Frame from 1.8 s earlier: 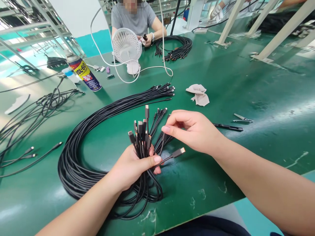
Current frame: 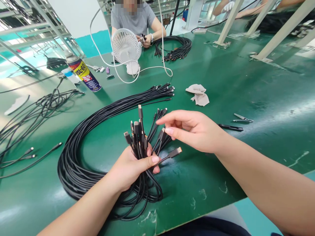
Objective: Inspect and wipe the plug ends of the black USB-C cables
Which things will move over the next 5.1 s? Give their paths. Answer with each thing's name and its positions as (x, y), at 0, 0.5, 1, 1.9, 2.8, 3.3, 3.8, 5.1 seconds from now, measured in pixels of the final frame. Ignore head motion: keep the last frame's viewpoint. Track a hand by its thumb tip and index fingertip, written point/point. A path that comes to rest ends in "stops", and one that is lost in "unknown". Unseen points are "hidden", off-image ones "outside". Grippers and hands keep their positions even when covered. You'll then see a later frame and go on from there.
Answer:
beige wiping cloth: (198, 94) (198, 94) (185, 98) (161, 140) (165, 142) (168, 145) (172, 131) (188, 101)
right hand: (166, 130)/(158, 127) (187, 104)/(187, 93) (191, 92)/(188, 96) (163, 142)/(168, 134) (167, 131)/(171, 142) (170, 139)/(169, 147) (167, 123)/(175, 131) (193, 95)/(197, 100)

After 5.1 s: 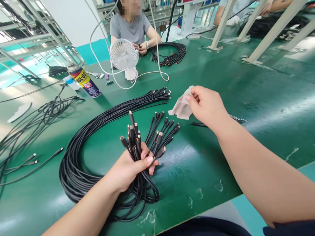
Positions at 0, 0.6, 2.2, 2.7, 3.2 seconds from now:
right hand: (188, 98)/(191, 103) (160, 162)/(162, 153) unknown

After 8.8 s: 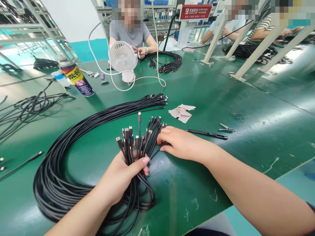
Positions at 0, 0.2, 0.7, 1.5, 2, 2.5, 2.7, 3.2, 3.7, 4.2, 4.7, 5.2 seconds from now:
large bunch of black USB-C cables: (133, 152) (134, 152) (133, 152) (133, 152) (132, 153) (133, 153) (134, 153) (141, 162) (165, 182) (166, 182) (149, 204) (152, 186)
left hand: (151, 156)/(147, 158) (152, 157)/(149, 156) (152, 156)/(152, 154) (153, 157)/(151, 158) (155, 160)/(150, 154) (155, 160)/(149, 157) (155, 160)/(150, 157) (158, 171)/(151, 156) (179, 195)/(175, 178) (194, 182)/(178, 172) outside/(131, 190) (143, 202)/(132, 186)
right hand: (163, 148)/(160, 147) (164, 149)/(164, 151) (145, 151)/(152, 150) (145, 147)/(155, 147) (143, 152)/(151, 150) (146, 151)/(151, 151) (146, 151)/(151, 151) (166, 125)/(152, 129) (181, 100)/(168, 109) (173, 103)/(166, 112) (174, 211)/(163, 180) (172, 189)/(171, 170)

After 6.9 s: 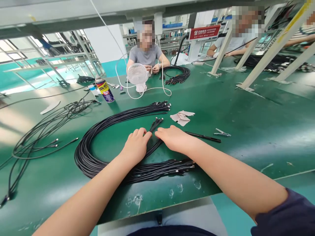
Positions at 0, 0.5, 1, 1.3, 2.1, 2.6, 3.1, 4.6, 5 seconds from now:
small bunch of black USB-C cables: (155, 146) (159, 130) (163, 124) (161, 125) (154, 124) (151, 123) (148, 121) stops
left hand: (145, 141)/(152, 139) (155, 138)/(159, 140) (170, 131)/(166, 132) (167, 134)/(165, 137) (160, 131)/(162, 131) (157, 128)/(159, 129) (154, 126)/(154, 130) (156, 126)/(157, 130) (156, 127)/(154, 131)
right hand: (166, 139)/(159, 139) (161, 129)/(156, 132) (154, 126)/(150, 125) (153, 129)/(147, 131) (156, 131)/(154, 137) (155, 129)/(151, 129) (154, 128)/(156, 130) (154, 129)/(154, 133) (153, 133)/(159, 133)

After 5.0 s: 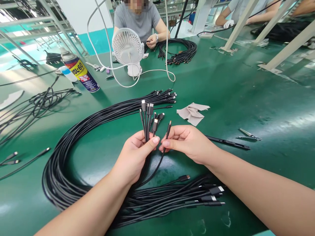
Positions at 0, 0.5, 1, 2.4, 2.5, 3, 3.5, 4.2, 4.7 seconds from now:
small bunch of black USB-C cables: (148, 130) (150, 130) (147, 130) (152, 132) (152, 132) (152, 131) (153, 130) (159, 133) (157, 132)
left hand: (163, 137)/(158, 141) (164, 139)/(158, 142) (162, 137)/(156, 141) (166, 142)/(163, 137) (166, 142)/(163, 138) (168, 142)/(163, 139) (165, 143)/(161, 142) (171, 148)/(167, 155) (168, 147)/(166, 151)
right hand: (159, 149)/(166, 144) (157, 156)/(162, 147) (158, 139)/(164, 136) (164, 132)/(151, 129) (163, 133)/(150, 129) (161, 133)/(149, 129) (158, 138)/(163, 137) (159, 134)/(167, 140) (159, 138)/(166, 141)

